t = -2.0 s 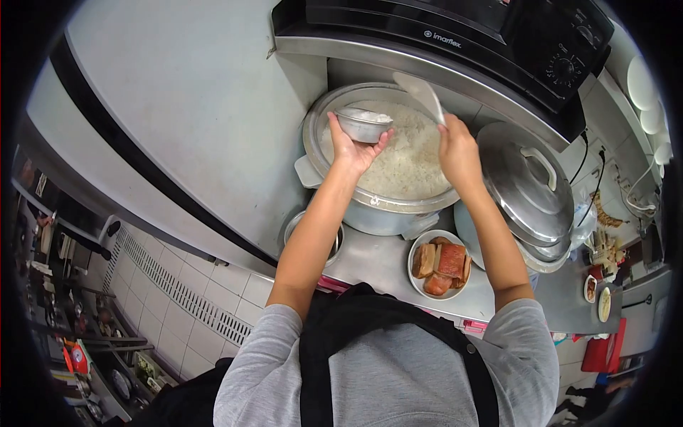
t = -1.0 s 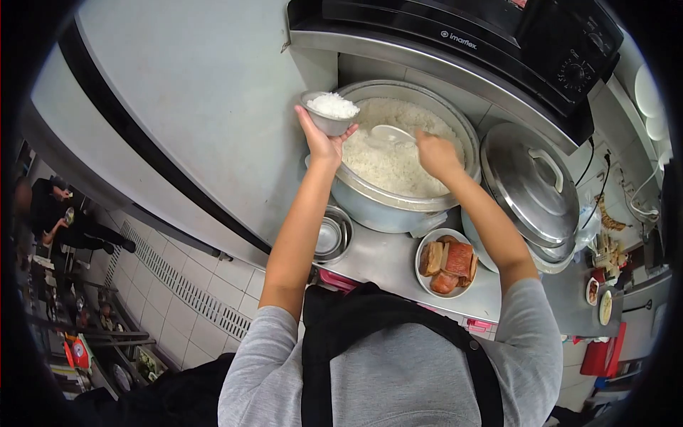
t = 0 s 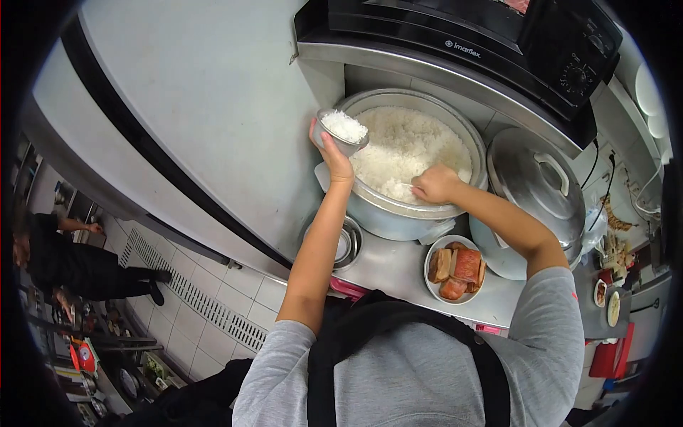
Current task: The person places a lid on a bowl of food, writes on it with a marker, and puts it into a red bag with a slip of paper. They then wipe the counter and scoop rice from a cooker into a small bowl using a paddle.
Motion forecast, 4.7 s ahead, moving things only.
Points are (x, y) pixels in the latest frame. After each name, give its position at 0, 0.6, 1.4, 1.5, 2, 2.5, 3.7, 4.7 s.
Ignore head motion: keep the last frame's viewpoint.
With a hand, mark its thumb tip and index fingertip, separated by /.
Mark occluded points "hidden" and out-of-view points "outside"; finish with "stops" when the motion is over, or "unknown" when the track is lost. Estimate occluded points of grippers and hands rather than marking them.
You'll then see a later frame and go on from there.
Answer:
small metal bowl of rice: (343, 131) (401, 142) (368, 137) (369, 138) (369, 135) (381, 142) stops
white rice paddle: (401, 190) (407, 132) (416, 148) (413, 160) (403, 193) (409, 118) (408, 118) (411, 126)
left hand: (319, 129)/(318, 115) (377, 118)/(404, 128) (340, 123)/(363, 125) (339, 122)/(363, 123) (341, 120)/(362, 122) (353, 120)/(381, 128) (349, 121)/(382, 124) (356, 128)/(379, 121)
right hand: (415, 188)/(424, 187) (439, 153)/(440, 145) (435, 149)/(439, 150) (430, 160)/(437, 162) (418, 192)/(431, 193) (431, 127)/(437, 135) (430, 134)/(426, 114) (435, 149)/(421, 134)

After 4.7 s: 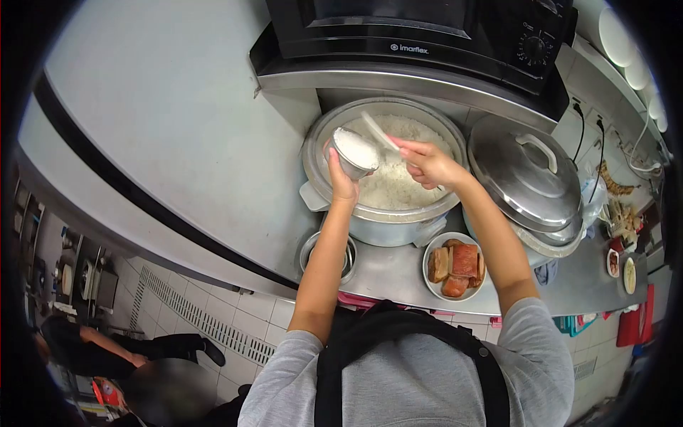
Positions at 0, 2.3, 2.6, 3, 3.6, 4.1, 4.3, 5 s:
white rice paddle: (381, 133) (279, 349) (333, 258) stops
steel rice cooker lid: (524, 170) (524, 170) (524, 170) (525, 173) (436, 174) (390, 153) (398, 147) (398, 147)
left hand: (326, 146)/(349, 135) outside outside (300, 378)/(305, 379) (295, 338)/(298, 340) (298, 323)/(298, 327) (343, 308)/(341, 312) (553, 285)/(557, 274)
right hand: (402, 153)/(387, 140) (294, 382)/(286, 362) (326, 282)/(328, 278) (534, 139)/(538, 129) (444, 137)/(439, 119) (385, 123)/(383, 109) (439, 204)/(447, 176) (571, 328)/(573, 318)

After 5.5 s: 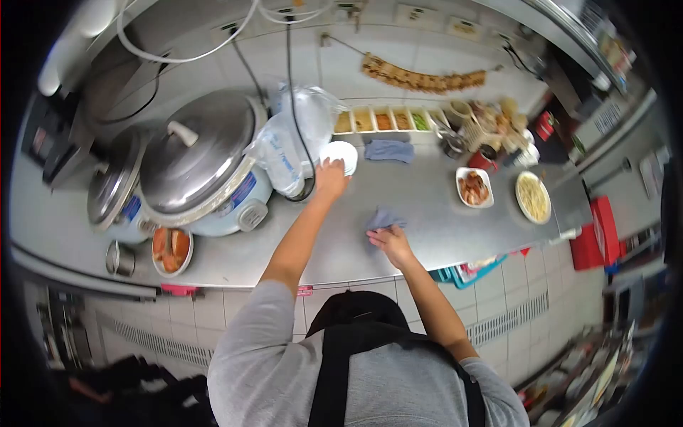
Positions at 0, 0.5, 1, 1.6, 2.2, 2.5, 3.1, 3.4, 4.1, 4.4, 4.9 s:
white rice paddle: (117, 258) (117, 258) (117, 258) (117, 258) (117, 258) (117, 258) (115, 259) (124, 259) (90, 198) (106, 192) (111, 203)
steel rice cooker lid: (114, 176) (114, 176) (114, 176) (104, 185) (130, 166) (154, 151) (105, 174) stops
small white bowl: (338, 158) (351, 164) (245, 349) (173, 365) (109, 308) (102, 288) (103, 293) (105, 298) (104, 295) (66, 304) hidden
left hand: (349, 171)/(343, 162) (364, 182)/(357, 179) (209, 361)/(219, 340) (160, 376)/(160, 358) (96, 311)/(101, 297) (89, 288)/(95, 278) (89, 294)/(95, 283) (91, 302)/(96, 289) (91, 296)/(96, 285) (54, 307)/(55, 279) unknown
right hand: (382, 227)/(382, 224) (396, 213)/(390, 210) (229, 344)/(240, 340) (93, 189)/(92, 174) (114, 148)/(114, 139) (142, 130)/(142, 117) (107, 257)/(109, 254) (119, 257)/(120, 254) (86, 201)/(87, 197) (101, 190)/(105, 187) (102, 203)/(108, 197)

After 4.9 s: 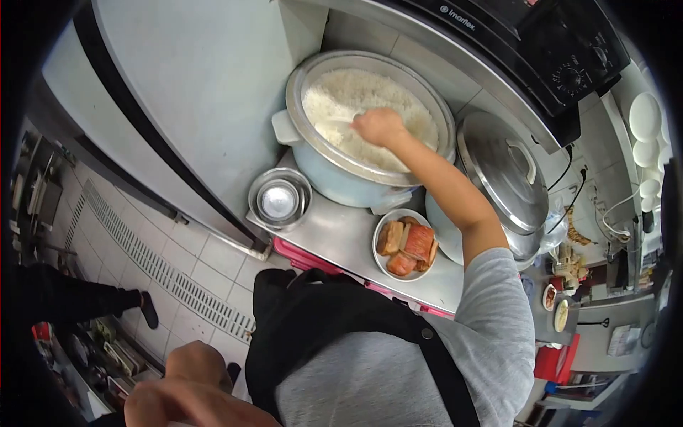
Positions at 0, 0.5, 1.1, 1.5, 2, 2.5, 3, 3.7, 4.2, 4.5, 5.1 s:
white rice paddle: (339, 125) (325, 100) (392, 113) (388, 113) (375, 124) (373, 155) (366, 86) (387, 143) (385, 157) (391, 102) (388, 75)
small white bowl: hidden hidden (156, 419) outside (202, 271) (335, 99) (351, 98) stops
right hand: (355, 123)/(367, 124) (338, 99)/(351, 102) (433, 124)/(436, 126) (417, 118)/(419, 118) (392, 121)/(404, 126) (384, 154)/(401, 159) (398, 105)/(400, 100) (400, 138)/(415, 141) (400, 154)/(415, 163) (411, 107)/(425, 125) (405, 109)/(405, 101)

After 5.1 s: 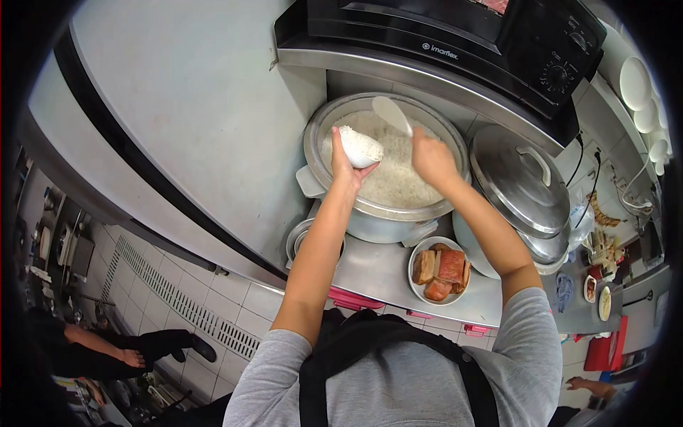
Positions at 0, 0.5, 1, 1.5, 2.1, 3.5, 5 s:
white rice paddle: (393, 115) (380, 195) (408, 152) (366, 139) (382, 131) (389, 144) (375, 146)
left hand: (333, 125)/(354, 132) (327, 127)/(350, 130) (328, 126)/(350, 130) (332, 126)/(353, 130) (327, 128)/(353, 126) (347, 126)/(366, 125) (324, 130)/(352, 126)
right hand: (414, 147)/(413, 139) (396, 187)/(410, 185) (424, 150)/(441, 165) (392, 161)/(395, 156) (398, 157)/(399, 142) (390, 168)/(389, 159) (414, 175)/(398, 153)

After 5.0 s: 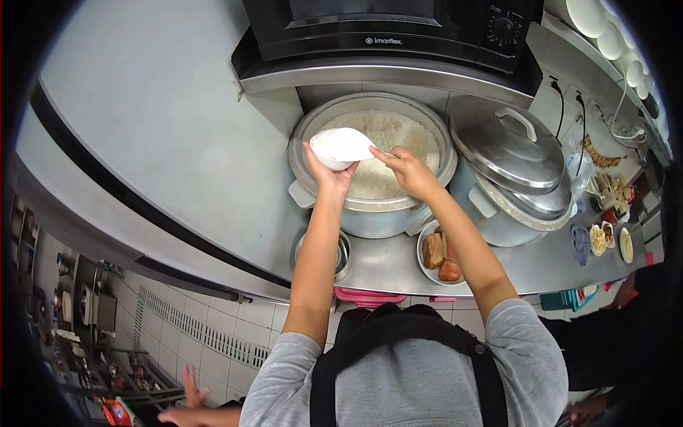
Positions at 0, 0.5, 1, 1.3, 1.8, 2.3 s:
white rice paddle: (350, 145) (349, 140) (353, 135) (371, 127) (350, 140) (348, 139)
left hand: (300, 142)/(327, 133) (298, 144)/(326, 133) (305, 138)/(341, 131) (305, 139)/(337, 130) (295, 151)/(312, 137) (299, 153)/(301, 146)
right hand: (395, 163)/(372, 147) (392, 159)/(373, 143) (383, 150)/(373, 132) (384, 156)/(382, 139) (351, 172)/(348, 156) (354, 172)/(348, 156)

